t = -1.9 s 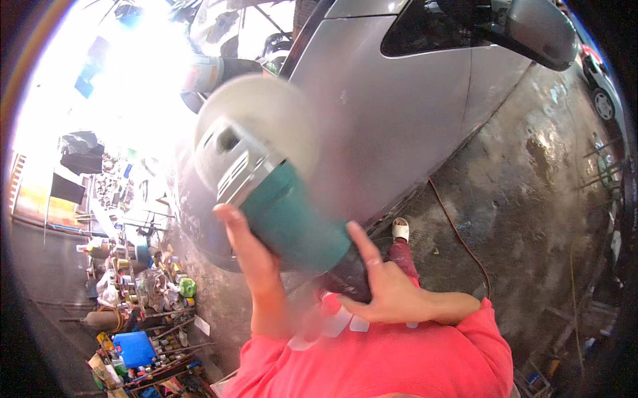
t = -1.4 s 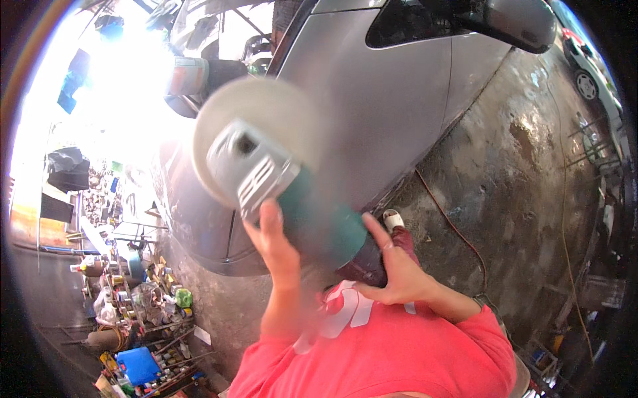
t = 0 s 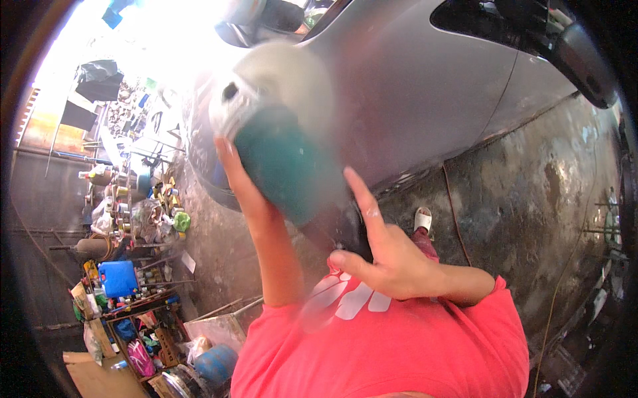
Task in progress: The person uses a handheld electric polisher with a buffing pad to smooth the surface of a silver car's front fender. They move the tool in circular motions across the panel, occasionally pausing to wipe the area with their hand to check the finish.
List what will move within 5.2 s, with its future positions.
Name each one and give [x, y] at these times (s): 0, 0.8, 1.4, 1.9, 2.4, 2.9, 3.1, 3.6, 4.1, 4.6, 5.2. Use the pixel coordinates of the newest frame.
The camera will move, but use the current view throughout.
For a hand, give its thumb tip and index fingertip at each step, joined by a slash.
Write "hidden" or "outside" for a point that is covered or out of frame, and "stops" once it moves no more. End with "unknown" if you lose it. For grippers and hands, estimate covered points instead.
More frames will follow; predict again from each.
teal electric polisher with white buffing pad: [279, 159] [364, 166] [346, 205] [348, 206] [343, 212] [317, 220] [286, 235] [381, 161] [287, 228] [318, 165] [304, 178]
left hand: [209, 146]/[252, 120] [305, 151]/[312, 137] [313, 215]/[315, 186] [303, 213]/[309, 197] [299, 224]/[311, 204] [266, 230]/[279, 209] [252, 249]/[264, 221] [347, 149]/[330, 127] [245, 236]/[263, 204] [238, 148]/[265, 125] [224, 170]/[243, 145]
right hand: [341, 256]/[358, 174] [408, 246]/[420, 176] [401, 241]/[394, 185] [392, 243]/[388, 191] [397, 242]/[382, 195] [362, 253]/[353, 202] [336, 258]/[318, 218] [420, 238]/[435, 175] [347, 265]/[335, 215] [378, 257]/[392, 180] [374, 262]/[378, 190]

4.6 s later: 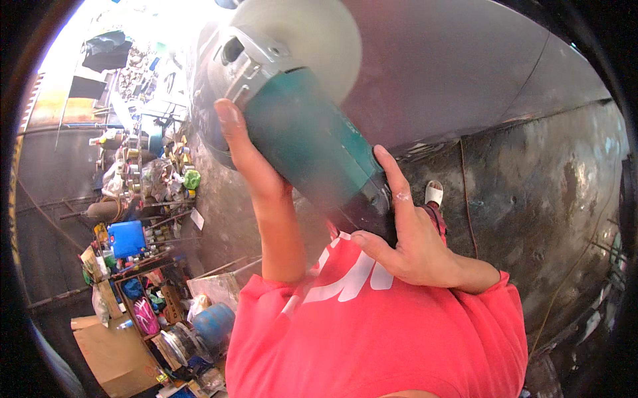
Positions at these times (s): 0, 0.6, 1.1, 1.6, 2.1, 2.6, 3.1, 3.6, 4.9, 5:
teal electric polisher with white buffing pad: [297, 129] [285, 142] [295, 179] [392, 76] [342, 169] [453, 117] [304, 188] [342, 112] [248, 164] [256, 144]
left hand: [210, 112]/[247, 86] [202, 134]/[229, 107] [239, 195]/[263, 153] [277, 45]/[252, 39] [284, 191]/[293, 153] [404, 100]/[363, 81] [267, 208]/[283, 172] [241, 91]/[283, 78] [196, 167]/[211, 135] [222, 146]/[192, 125]
right hand: [360, 236]/[385, 150] [356, 242]/[369, 160] [368, 244]/[357, 173] [427, 202]/[462, 115] [418, 214]/[397, 153] [448, 191]/[478, 123] [365, 222]/[342, 173] [383, 226]/[416, 136] [310, 250]/[316, 163] [323, 251]/[337, 155]

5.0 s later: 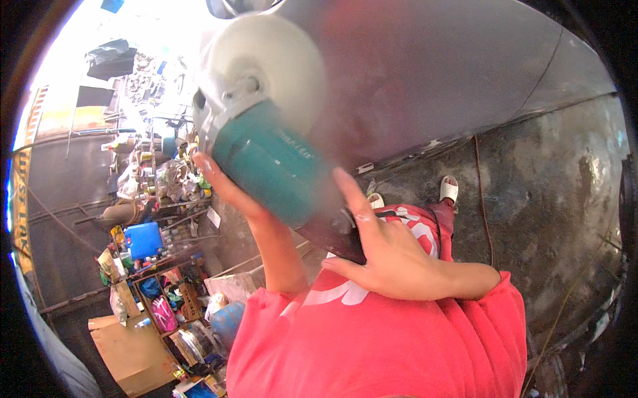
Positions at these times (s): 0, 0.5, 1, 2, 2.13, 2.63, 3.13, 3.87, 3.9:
teal electric polisher with white buffing pad: [264, 161] [272, 189] [371, 136] [334, 123] [330, 152] [449, 138] [334, 180] [276, 218] [275, 219]
left hand: [231, 163]/[200, 141] [219, 198]/[242, 160] [253, 149]/[278, 105] [193, 157]/[193, 135] [223, 168]/[233, 130] [391, 147]/[393, 103] [300, 200]/[313, 175] [243, 235]/[254, 211] [243, 235]/[254, 211]
right hand: [333, 264]/[346, 171] [341, 259]/[330, 186] [431, 231]/[453, 145] [439, 249]/[465, 133] [427, 246]/[432, 148] [466, 206]/[483, 138] [409, 216]/[389, 165] outside outside

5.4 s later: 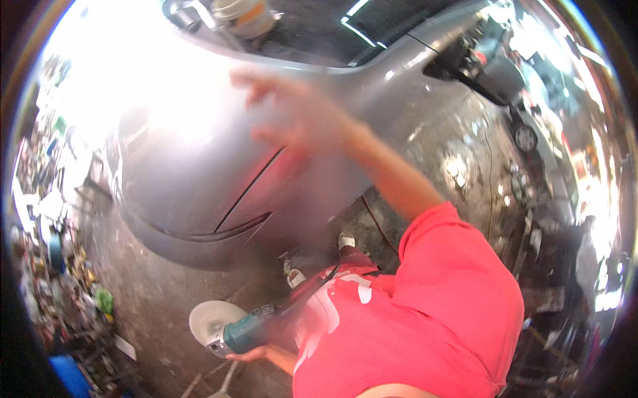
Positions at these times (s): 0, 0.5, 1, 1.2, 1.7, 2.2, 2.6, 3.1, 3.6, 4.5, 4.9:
teal electric polisher with white buffing pad: [242, 333] [242, 307] [272, 316] [283, 315] [278, 326] [265, 321] [265, 312] [286, 307] [301, 308] [281, 311] [286, 309]
left hand: [226, 356]/[222, 332] [215, 332]/[213, 301] [253, 344]/[244, 313] [264, 347]/[253, 313] [263, 359]/[250, 329] [245, 348]/[239, 313] [244, 348]/[233, 304] [270, 344]/[253, 303] [284, 349]/[265, 308] [253, 345]/[246, 306] [259, 344]/[250, 307]
right hand: [258, 136]/[244, 89] [406, 123]/[428, 94] [395, 116]/[410, 93] [359, 115]/[387, 84] [284, 228]/[269, 206] [324, 226]/[317, 197] [381, 136]/[400, 108] [418, 105]/[433, 92] [339, 178]/[352, 145] [299, 201]/[306, 167] [305, 242]/[290, 220]

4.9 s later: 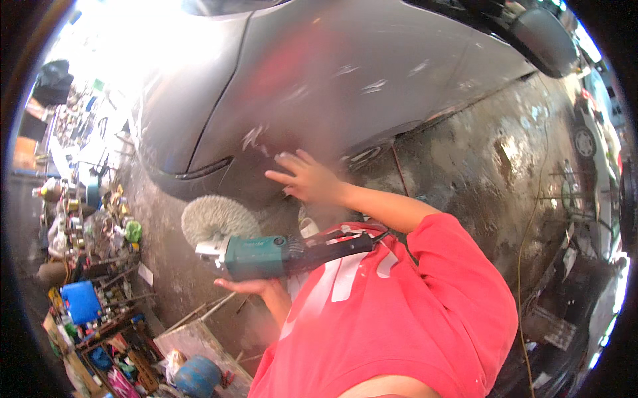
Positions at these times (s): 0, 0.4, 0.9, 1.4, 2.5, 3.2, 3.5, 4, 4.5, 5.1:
teal electric polisher with white buffing pad: [253, 257] [251, 255] [258, 252] [263, 257] [256, 258] [257, 263] [258, 266] [254, 261] [261, 254] [307, 292]
left hand: [216, 284]/[223, 248] [214, 281]/[225, 243] [218, 282]/[227, 239] [225, 286]/[234, 244] [217, 285]/[225, 249] [221, 288]/[226, 259] [221, 293]/[228, 257] [217, 281]/[226, 246] [220, 280]/[228, 242] [283, 324]/[279, 291]
right hand: [289, 192]/[270, 168] [375, 91]/[409, 64] [438, 31]/[453, 30] [455, 76]/[461, 69] [310, 151]/[324, 115] [274, 206]/[251, 194] [297, 196]/[278, 191] [323, 183]/[317, 147] [269, 205]/[238, 185] [290, 207]/[267, 204]

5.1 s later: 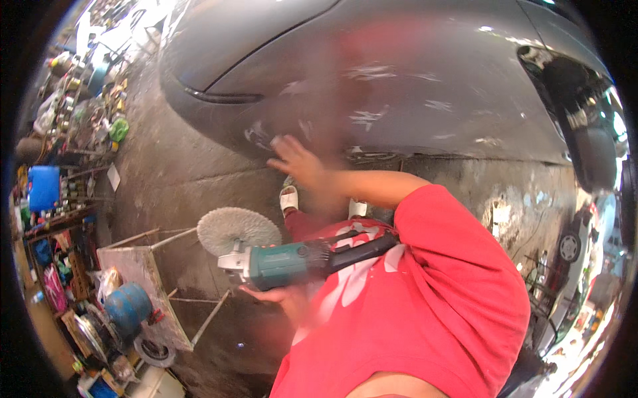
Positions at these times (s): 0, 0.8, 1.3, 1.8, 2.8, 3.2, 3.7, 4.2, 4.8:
teal electric polisher with white buffing pad: [276, 266] [290, 226] [276, 222] [276, 218] [261, 260] [232, 262] [230, 252] [247, 244] [268, 254]
left hand: [240, 289]/[247, 252] [236, 229]/[263, 194] [232, 234]/[246, 200] [233, 227]/[247, 195] [210, 280]/[221, 246] [186, 279]/[197, 246] [181, 243]/[197, 218] [177, 231]/[200, 207] [198, 220]/[235, 197]
right hand: [292, 171]/[270, 159] [347, 133]/[392, 82] [448, 78]/[482, 55] [493, 150]/[497, 146] [263, 159]/[246, 147] [261, 196]/[251, 186] [189, 184]/[163, 183] [190, 179]/[170, 154] [205, 193]/[150, 107]

